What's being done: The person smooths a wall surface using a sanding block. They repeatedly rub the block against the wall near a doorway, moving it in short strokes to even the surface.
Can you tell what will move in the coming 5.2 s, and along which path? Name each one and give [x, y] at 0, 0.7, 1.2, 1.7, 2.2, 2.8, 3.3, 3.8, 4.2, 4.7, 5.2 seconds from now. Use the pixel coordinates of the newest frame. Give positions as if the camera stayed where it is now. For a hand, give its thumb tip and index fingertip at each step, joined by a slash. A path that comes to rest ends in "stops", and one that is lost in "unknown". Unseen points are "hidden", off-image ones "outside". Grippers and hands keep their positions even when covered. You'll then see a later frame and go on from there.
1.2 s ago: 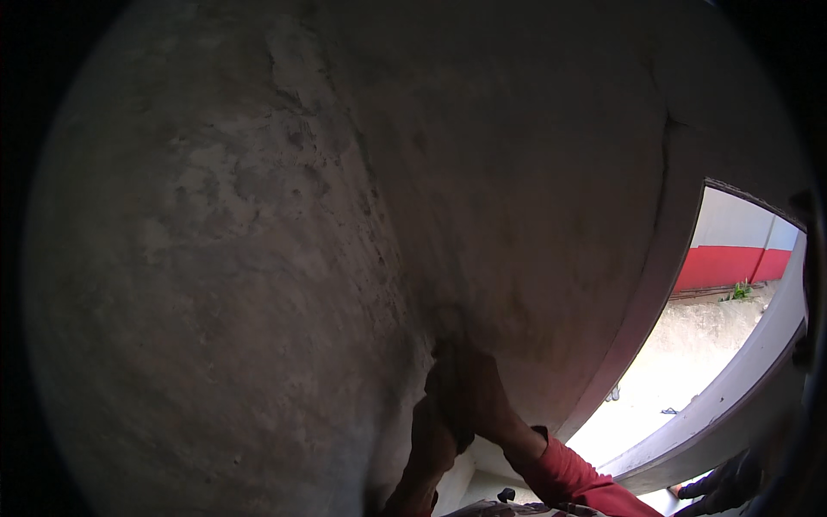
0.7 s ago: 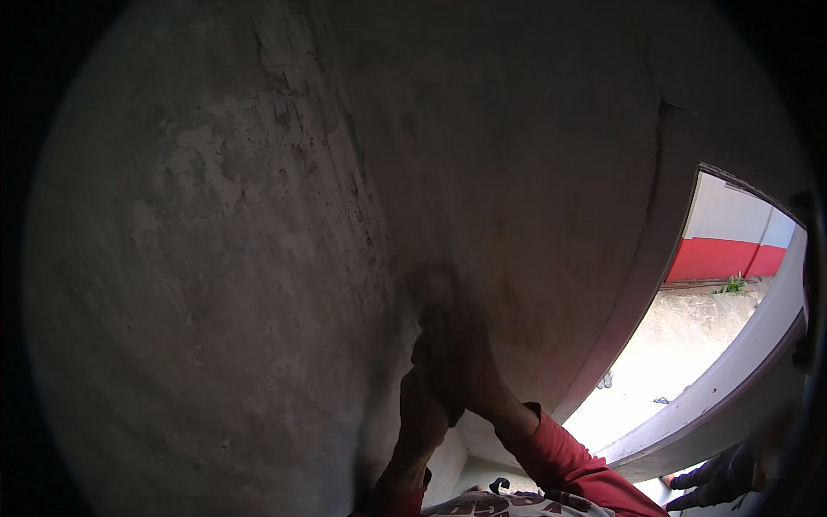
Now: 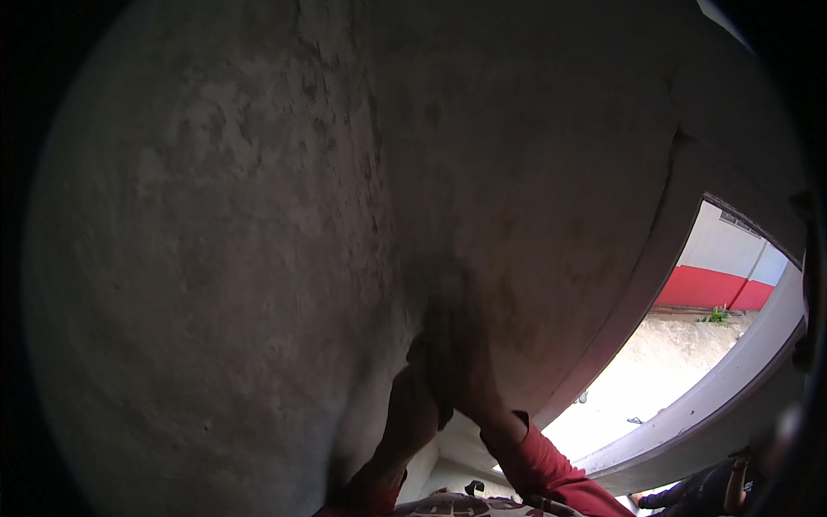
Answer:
gray sanding block: [443, 291] [454, 299] [463, 328] [465, 316] [470, 330] [469, 334] [456, 314] [458, 334] [461, 334] [453, 304] [468, 331]
left hand: [438, 374]/[444, 378] [446, 394]/[445, 375] [451, 385]/[459, 407] [461, 402]/[462, 399] [463, 413]/[460, 388] [460, 395]/[463, 411] [460, 396]/[462, 417] [460, 401]/[462, 409] [454, 405]/[456, 392] [453, 390]/[462, 399] [467, 392]/[466, 404]
right hand: [421, 362]/[426, 354] [426, 362]/[433, 349] [431, 371]/[437, 350] [444, 370]/[447, 355] [442, 370]/[448, 349] [440, 378]/[445, 365] [432, 387]/[436, 370] [431, 380]/[437, 367] [433, 376]/[438, 364] stops

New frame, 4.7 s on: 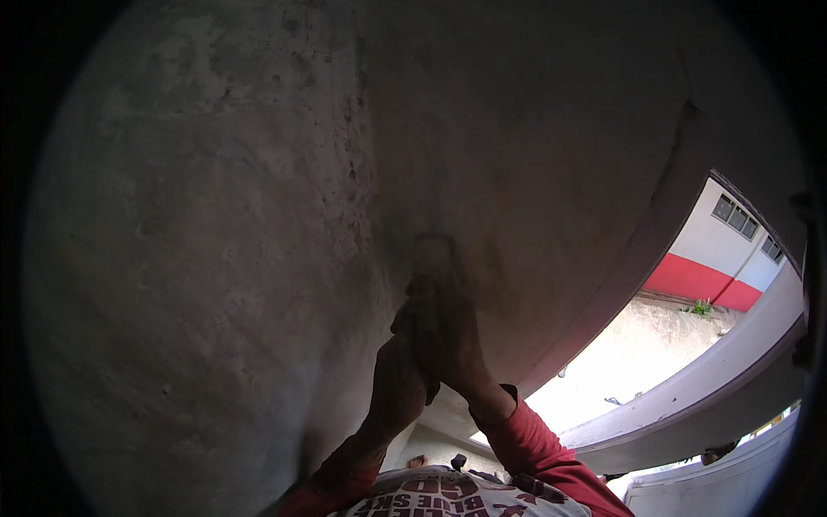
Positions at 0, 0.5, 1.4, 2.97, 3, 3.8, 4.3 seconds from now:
gray sanding block: [434, 261] [448, 290] [436, 270] [445, 257] [446, 266] [427, 292] [445, 367]
left hand: [431, 350]/[440, 360] [445, 353]/[443, 365] [433, 347]/[441, 362] [449, 359]/[450, 378] [449, 359]/[450, 380] [420, 361]/[424, 337] [421, 399]/[426, 393]
right hand: [411, 336]/[417, 318] [416, 337]/[422, 319] [410, 330]/[417, 311] [427, 336]/[430, 320] [427, 335]/[431, 319] [415, 319]/[414, 313] [453, 362]/[451, 358]

